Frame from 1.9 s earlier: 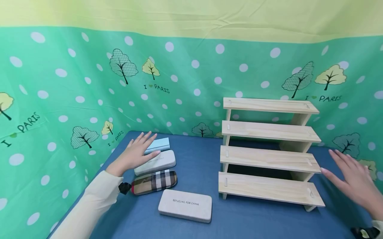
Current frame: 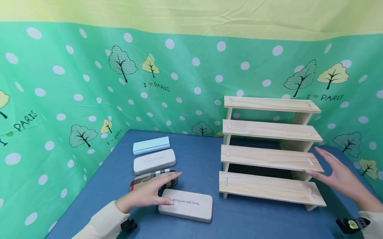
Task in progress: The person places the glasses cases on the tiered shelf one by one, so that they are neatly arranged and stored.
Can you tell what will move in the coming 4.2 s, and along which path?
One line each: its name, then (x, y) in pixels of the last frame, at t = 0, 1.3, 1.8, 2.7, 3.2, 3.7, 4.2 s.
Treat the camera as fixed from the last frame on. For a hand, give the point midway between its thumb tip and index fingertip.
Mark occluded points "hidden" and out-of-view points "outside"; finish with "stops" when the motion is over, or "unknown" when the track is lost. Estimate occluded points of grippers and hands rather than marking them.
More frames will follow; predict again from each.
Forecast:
light gray glasses case with black lettering: (186, 205) (187, 205) (187, 205) (187, 205) (184, 204) (180, 201) (176, 194)
wooden tiered shelf: (270, 147) (270, 147) (270, 147) (263, 146) (260, 145) (252, 145) (245, 144)
left hand: (175, 188) (180, 202) (180, 204) (178, 204) (175, 202) (172, 200) (166, 191)
right hand: (311, 159) (307, 157) (308, 159) (300, 159) (295, 158) (288, 159) (279, 157)

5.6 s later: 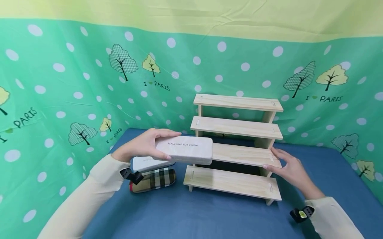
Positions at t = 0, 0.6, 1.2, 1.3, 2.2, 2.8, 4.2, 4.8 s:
light gray glasses case with black lettering: (184, 149) (191, 134) (203, 119) (206, 117) (218, 100) (221, 97) stops
wooden tiered shelf: (235, 144) (226, 143) (221, 142) (221, 142) (221, 142) (221, 142) hidden (221, 142)
left hand: (173, 147) (181, 132) (193, 116) (196, 114) (210, 97) (213, 93) (216, 92) (206, 91)
right hand: (267, 156) (258, 155) (253, 153) (253, 154) unknown

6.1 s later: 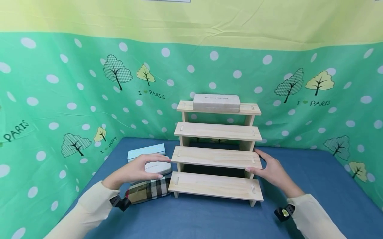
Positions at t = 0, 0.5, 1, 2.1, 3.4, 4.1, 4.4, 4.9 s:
plaid glasses case: (148, 191) (148, 191) (148, 191) (149, 189) (149, 188) (145, 186) (143, 185) (136, 177)
left hand: (163, 169) (150, 181) (143, 186) (140, 190) (140, 192) (137, 189) (134, 188) (126, 181)

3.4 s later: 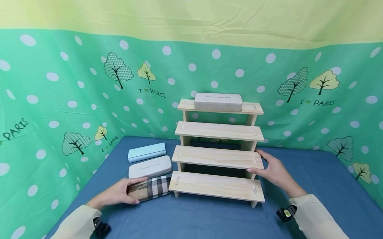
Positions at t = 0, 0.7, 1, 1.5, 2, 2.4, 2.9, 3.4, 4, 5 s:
plaid glasses case: (149, 189) (146, 188) (145, 187) (137, 179) (136, 167) (142, 163) (155, 156) (172, 147) (189, 137) (212, 127)
left hand: (141, 191) (137, 189) (134, 188) (126, 180) (125, 168) (131, 163) (145, 155) (162, 146) (180, 135) (202, 124)

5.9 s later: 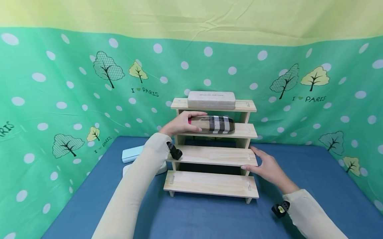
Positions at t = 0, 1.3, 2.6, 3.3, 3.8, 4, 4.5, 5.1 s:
white glasses case with faint lettering: (160, 168) (160, 168) (160, 168) (160, 168) (160, 168) (160, 168) (141, 172) (142, 171)
left hand: (202, 122) (196, 122) (153, 152) (136, 164) (132, 164) (133, 165) (134, 169) (134, 171)

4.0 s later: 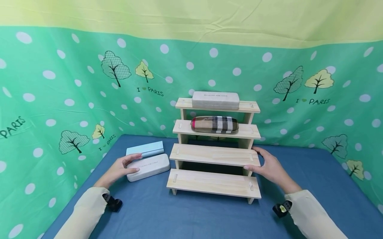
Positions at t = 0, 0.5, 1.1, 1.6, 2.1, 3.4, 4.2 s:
white glasses case with faint lettering: (148, 167) (148, 167) (148, 167) (148, 167) (149, 167) (147, 163) (144, 156)
left hand: (137, 162) (138, 167) (138, 168) (138, 169) (138, 168) (135, 163) (133, 156)

